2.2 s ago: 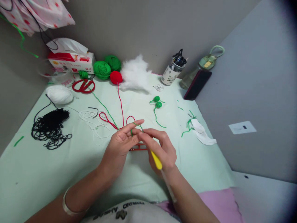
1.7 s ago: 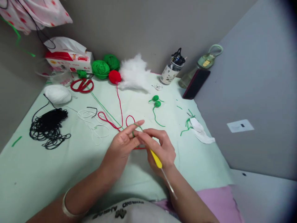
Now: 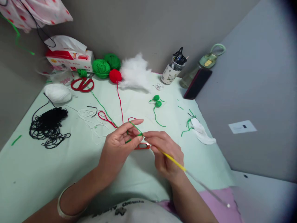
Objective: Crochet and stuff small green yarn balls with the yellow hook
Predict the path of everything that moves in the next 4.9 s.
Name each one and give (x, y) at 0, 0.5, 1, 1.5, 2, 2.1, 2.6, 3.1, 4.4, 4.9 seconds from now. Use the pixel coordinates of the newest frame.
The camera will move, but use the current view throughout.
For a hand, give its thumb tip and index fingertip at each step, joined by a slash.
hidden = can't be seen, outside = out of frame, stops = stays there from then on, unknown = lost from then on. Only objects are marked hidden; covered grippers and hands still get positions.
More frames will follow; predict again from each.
yellow-handled crochet hook: (171, 159) (175, 134) (171, 145) (169, 133) (167, 132) (168, 134) (171, 136) (175, 132) (176, 132) (170, 128)
left hand: (143, 135)/(142, 122) (143, 133)/(144, 121) (143, 131)/(145, 124) (145, 134)/(148, 123) (147, 135)/(147, 125) (145, 133)/(145, 124) (147, 138)/(146, 122) (144, 136)/(144, 123) stops
right hand: (152, 146)/(143, 142) (160, 134)/(152, 132) (154, 137)/(146, 133) (157, 132)/(151, 131) (157, 131)/(151, 132) (156, 133)/(150, 133) (157, 133)/(151, 133) (164, 132)/(155, 134) (159, 132)/(152, 131) (160, 127)/(152, 130)

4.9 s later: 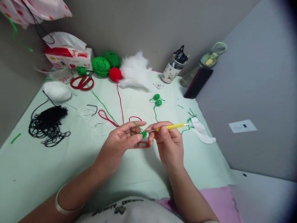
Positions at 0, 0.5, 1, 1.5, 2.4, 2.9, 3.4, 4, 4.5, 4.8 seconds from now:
yellow-handled crochet hook: (171, 127) (170, 156) (165, 155) (156, 157) (186, 152) hidden hidden outside (217, 212) outside
small green crochet piece: (144, 134) (141, 134) (142, 135) (141, 134) (154, 150) hidden hidden (171, 210) (161, 197) (155, 192)
left hand: (143, 133)/(145, 124) (140, 134)/(141, 122) (144, 134)/(147, 122) (145, 131)/(145, 121) (158, 152)/(160, 138) unknown
right hand: (160, 126)/(153, 129) (152, 146)/(144, 140) (151, 141)/(144, 135) (147, 140)/(138, 136) (165, 148)/(160, 146) unknown

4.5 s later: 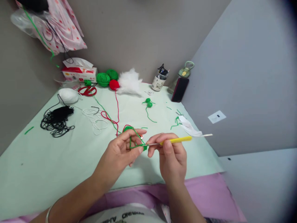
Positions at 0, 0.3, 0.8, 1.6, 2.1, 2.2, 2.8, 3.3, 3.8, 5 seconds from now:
yellow-handled crochet hook: (176, 141) (171, 173) (169, 147) (170, 141) (176, 149) (175, 157) (170, 149) (172, 144) (171, 140) (167, 159)
right hand: (165, 140)/(157, 143) (151, 157)/(142, 152) (155, 143)/(147, 142) (158, 139)/(151, 139) (160, 146)/(152, 144) (156, 151)/(148, 147) (155, 143)/(148, 142) (158, 142)/(152, 141) (162, 139)/(153, 141) (153, 148)/(147, 143)

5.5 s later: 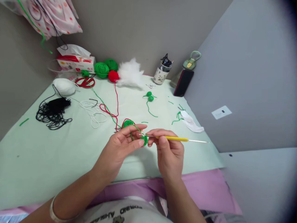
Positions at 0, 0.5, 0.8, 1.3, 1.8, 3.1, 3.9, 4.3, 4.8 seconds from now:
yellow-handled crochet hook: (174, 139) (180, 146) (180, 163) (175, 143) (182, 144) (180, 154) (176, 139) (180, 141) (177, 141)
small green crochet piece: (144, 141) (143, 142) (143, 142) (145, 141) (140, 135) (142, 139) (146, 141) (144, 142) (143, 139)
left hand: (146, 138)/(146, 127) (145, 140)/(146, 128) (146, 141)/(146, 128) (146, 138)/(147, 127) (142, 134)/(145, 126) (145, 137)/(142, 136) (147, 138)/(144, 121) (145, 139)/(143, 122) (146, 137)/(147, 125)
right hand: (160, 135)/(154, 135) (162, 142)/(153, 142) (157, 152)/(148, 146) (160, 139)/(152, 139) (164, 138)/(158, 135) (159, 145)/(153, 142) (164, 136)/(157, 136) (166, 140)/(157, 140) (161, 138)/(153, 138)

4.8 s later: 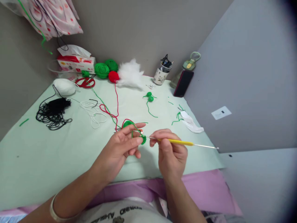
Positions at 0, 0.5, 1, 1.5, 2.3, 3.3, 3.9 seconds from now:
yellow-handled crochet hook: (177, 142) (180, 142) (176, 137) (153, 171) (178, 141) (172, 140) (178, 141)
right hand: (161, 139)/(153, 138) (162, 138)/(156, 136) (165, 137)/(156, 138) (146, 150)/(139, 143) (161, 138)/(155, 136) (161, 137)/(154, 137) (165, 139)/(157, 140)

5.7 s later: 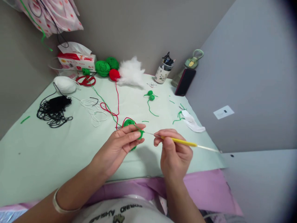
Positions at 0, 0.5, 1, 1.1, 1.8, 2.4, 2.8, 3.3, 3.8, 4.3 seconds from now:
yellow-handled crochet hook: (180, 141) (175, 134) (155, 168) (175, 150) (181, 141) (176, 135) (169, 169) (175, 143) (179, 142) (174, 138)
small green crochet piece: (140, 134) (145, 140) (144, 138) (142, 137) (141, 135) (145, 141) (143, 139) (145, 140) (141, 135) (144, 139)
left hand: (144, 133)/(146, 127) (146, 138)/(147, 127) (146, 136)/(146, 123) (145, 135)/(148, 125) (145, 134)/(147, 126) (145, 138)/(147, 127) (147, 139)/(145, 127) (148, 138)/(148, 126) (144, 134)/(147, 127) (146, 137)/(146, 126)
right hand: (162, 137)/(157, 134) (166, 133)/(158, 134) (147, 147)/(141, 141) (158, 142)/(151, 137) (162, 137)/(156, 135) (166, 135)/(157, 136) (150, 150)/(143, 144) (160, 139)/(152, 138) (162, 138)/(157, 136) (161, 136)/(155, 135)

